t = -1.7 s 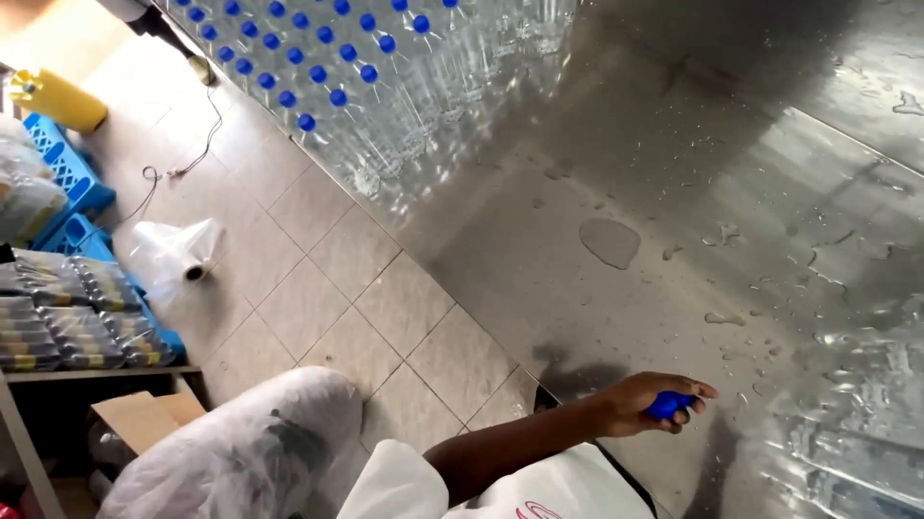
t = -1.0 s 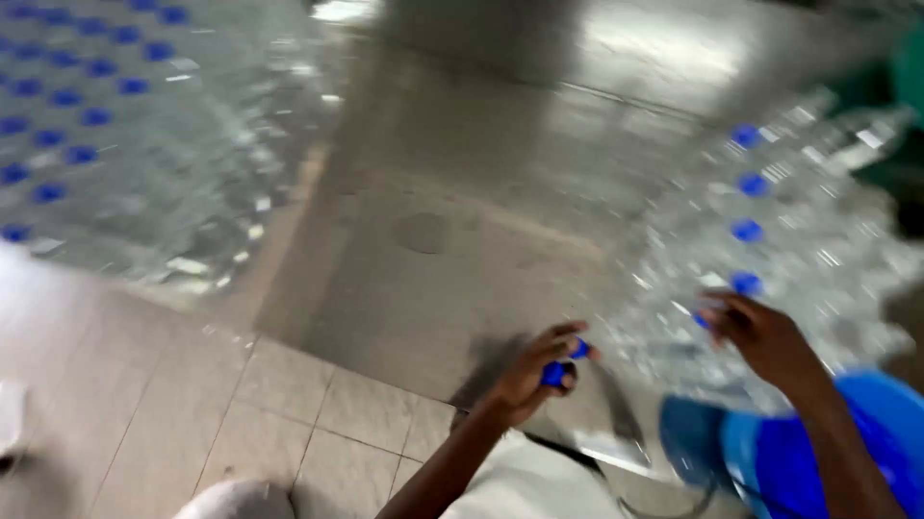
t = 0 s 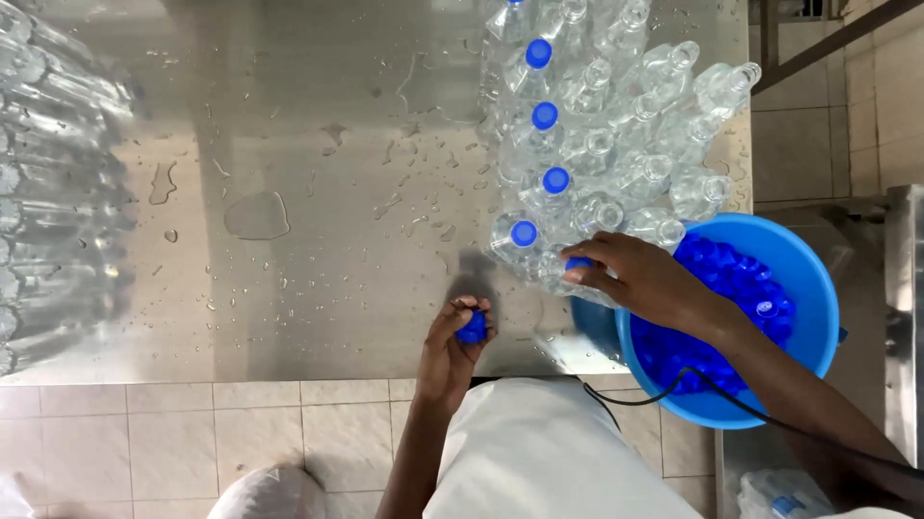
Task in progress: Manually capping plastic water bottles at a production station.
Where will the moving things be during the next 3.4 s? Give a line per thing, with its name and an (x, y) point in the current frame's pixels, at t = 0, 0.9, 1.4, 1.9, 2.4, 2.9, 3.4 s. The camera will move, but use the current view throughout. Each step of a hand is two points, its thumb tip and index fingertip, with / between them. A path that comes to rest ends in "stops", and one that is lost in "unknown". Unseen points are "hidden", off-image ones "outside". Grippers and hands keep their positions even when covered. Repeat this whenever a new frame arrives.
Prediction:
handful of blue bottle caps: (471, 327) (491, 364) (488, 376) (439, 345) (456, 325) (465, 329) (491, 320)
blue bottle cap: hidden (489, 358) (601, 224) (600, 214) (606, 208) (623, 206) (618, 206)
left hand: (469, 311)/(472, 304) (489, 357)/(511, 307) (516, 330)/(539, 315) (448, 288)/(454, 286) (462, 275)/(464, 274) (464, 278)/(468, 278) (482, 256)/(490, 258)
right hand: (567, 279)/(564, 260) (507, 364)/(501, 332) (588, 234)/(591, 209) (585, 221)/(580, 208) (598, 218)/(587, 203) (618, 195)/(608, 208) (573, 273)/(558, 246)

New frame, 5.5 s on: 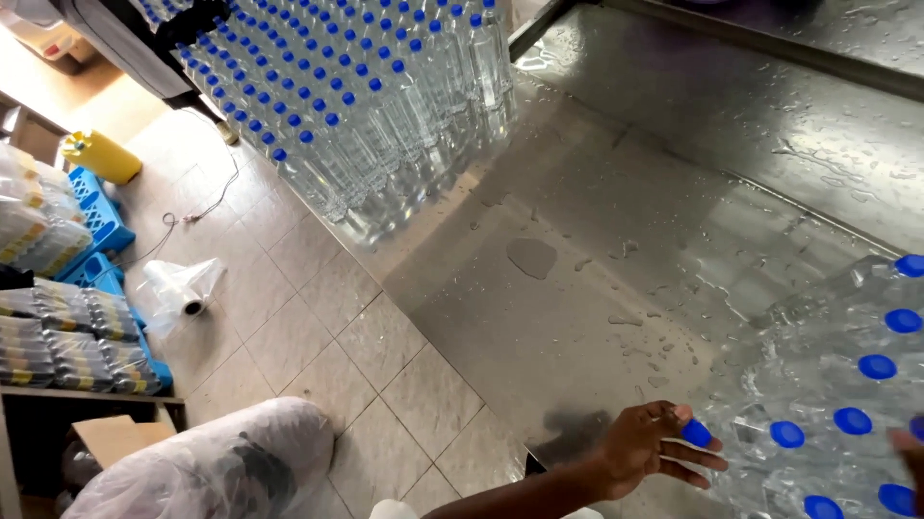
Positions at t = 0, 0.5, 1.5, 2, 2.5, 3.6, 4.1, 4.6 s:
blue bottle cap: (917, 428) outside stops
blue bottle cap: (696, 432) (807, 462) (890, 437) outside stops
left hand: (692, 407)/(695, 421) (735, 457)/(742, 469) (593, 431)/(592, 413) unknown
right hand: (861, 447)/(847, 444) (794, 473)/(807, 427) unknown

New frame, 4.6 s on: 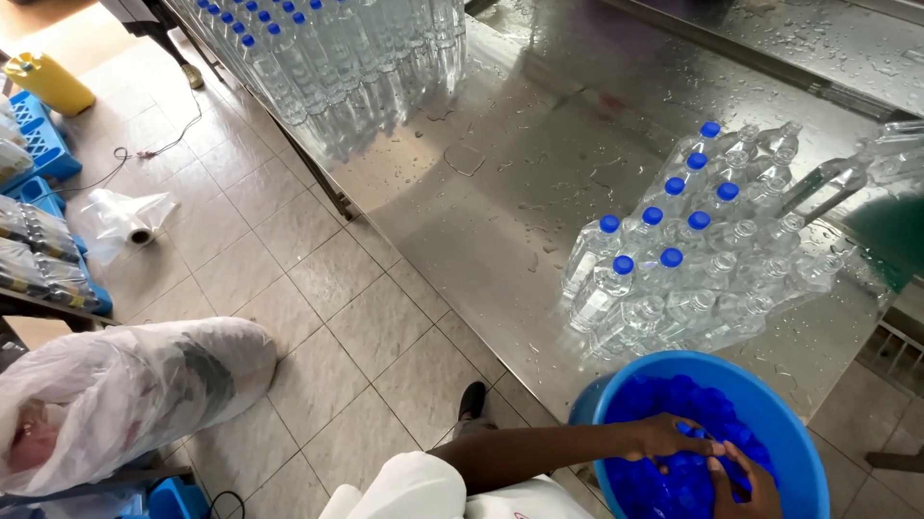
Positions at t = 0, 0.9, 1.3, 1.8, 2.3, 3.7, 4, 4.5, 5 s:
handful of blue bottle caps: (687, 434) (562, 367) (472, 253) (436, 235) (505, 218) (496, 210) (500, 202) (515, 203) (552, 202)
blue bottle cap: hidden (707, 477) (723, 276) (753, 154) (739, 169) (733, 146) stops
blue bottle cap: hidden hidden hidden hidden hidden (759, 142) (756, 140) (743, 151) (743, 121)
left hand: (721, 446)/(711, 439) (589, 363)/(608, 393) (489, 239)/(501, 247) (439, 212)/(453, 216) (516, 196)/(530, 208) (505, 184)/(521, 198) (511, 175)/(528, 190) (526, 178)/(541, 193) (564, 174)/(582, 189)
right hand: (713, 459)/(726, 444) (727, 477)/(719, 472) (713, 268)/(725, 277) (740, 156)/(742, 159) (738, 165)/(739, 166) (742, 146)/(755, 141) (731, 137)/(741, 148) (733, 136)/(740, 150) (560, 179)/(573, 176)

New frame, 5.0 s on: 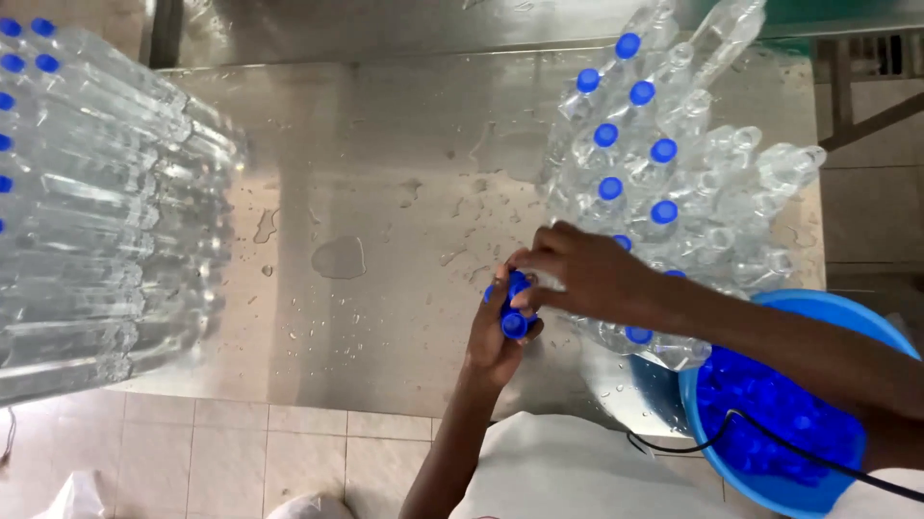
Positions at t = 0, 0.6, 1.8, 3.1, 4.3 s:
handful of blue bottle caps: (513, 307) (474, 326) (485, 323) (504, 379) (542, 402)
blue bottle cap: (518, 281) (671, 6) hidden hidden hidden
left hand: (498, 268)/(525, 261) (459, 300)/(473, 283) (470, 297)/(484, 285) (500, 348)/(514, 342) (551, 373)/(575, 379)
right hand: (514, 301)/(513, 269) (656, 24)/outside unknown

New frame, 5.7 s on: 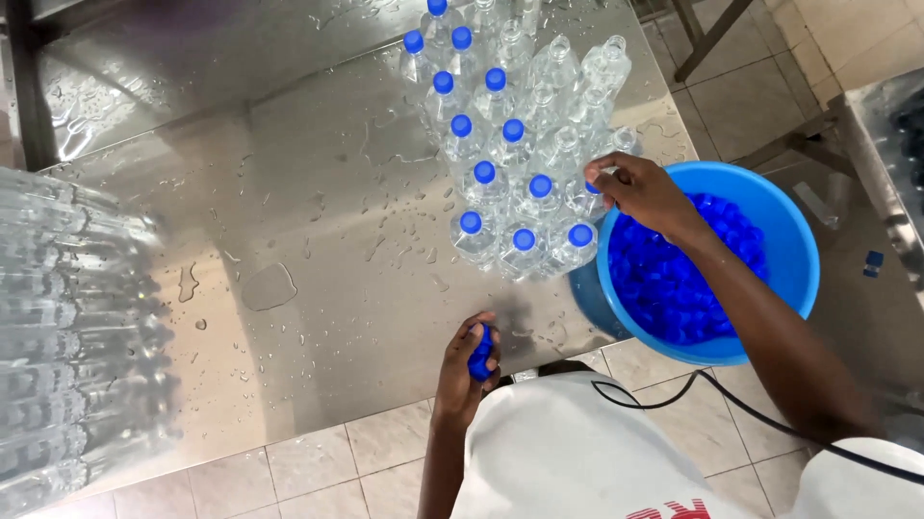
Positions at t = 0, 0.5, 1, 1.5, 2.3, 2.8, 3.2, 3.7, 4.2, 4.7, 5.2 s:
handful of blue bottle caps: (481, 353) (533, 335) (559, 335) (491, 357) (500, 344) (513, 338) (476, 370) (468, 359) (498, 336) (537, 327) (500, 349)
blue bottle cap: hidden (538, 313) (572, 254) (574, 128) (569, 137) stops
blue bottle cap: hidden hidden hidden hidden (507, 309) (514, 248) (547, 86) (544, 94) stops
blue bottle cap: hidden hidden hidden hidden hidden hidden hidden hidden (501, 309) (615, 167) (623, 140)
left hand: (478, 328)/(491, 318) (518, 302)/(546, 308) (542, 292)/(572, 289) (489, 331)/(490, 322) (496, 310)/(498, 302) (509, 298)/(512, 290) (464, 333)/(471, 336) (460, 334)/(461, 319) (485, 306)/(503, 301) (524, 282)/(548, 275) (491, 325)/(495, 310)
right hand: (595, 175)/(588, 172) (590, 178)/(587, 172) (563, 265)/(549, 243) (556, 138)/(559, 130) (563, 137)/(556, 119) (517, 257)/(492, 234) (531, 102)/(536, 83) (531, 85)/(532, 94) (534, 104)/(535, 86) (603, 191)/(597, 161) (620, 130)/(616, 139)

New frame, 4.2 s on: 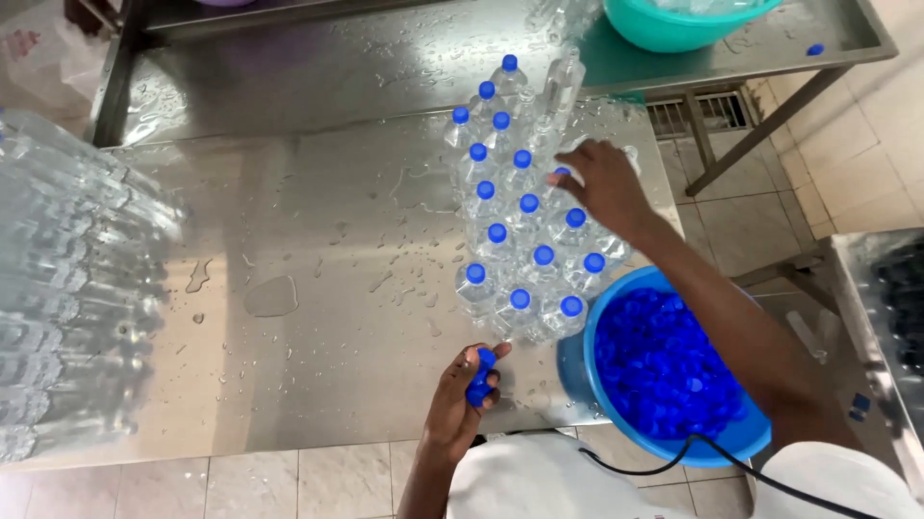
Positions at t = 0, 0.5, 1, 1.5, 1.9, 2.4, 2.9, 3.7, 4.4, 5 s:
handful of blue bottle caps: (478, 382) (516, 382) (477, 396) (513, 399) (540, 397) (491, 399) (470, 396) (521, 386) (464, 399) (453, 378)
blue bottle cap: (485, 358) (612, 251) (622, 231) stops
blue bottle cap: hidden hidden hidden (518, 376) (559, 364) (604, 179) (605, 188) stops
blue bottle cap: hidden hidden hidden hidden hidden hidden hidden (537, 369) (627, 148) (627, 156)
left hand: (472, 351)/(489, 350) (511, 336)/(535, 335) (473, 371)/(479, 358) (517, 371)/(523, 363) (546, 358)/(546, 329) (495, 389)/(496, 358) (473, 390)/(466, 357) (520, 362)/(515, 326) (459, 373)/(461, 363) (450, 380)/(443, 358)
right hand: (550, 185)/(554, 171) (597, 269)/(596, 243) (621, 222)/(617, 230) (617, 222)/(613, 225) (557, 381)/(543, 352) (590, 193)/(596, 176) (600, 179)/(598, 187) (531, 384)/(528, 363) (627, 146)/(623, 138) (623, 150)/(619, 155)

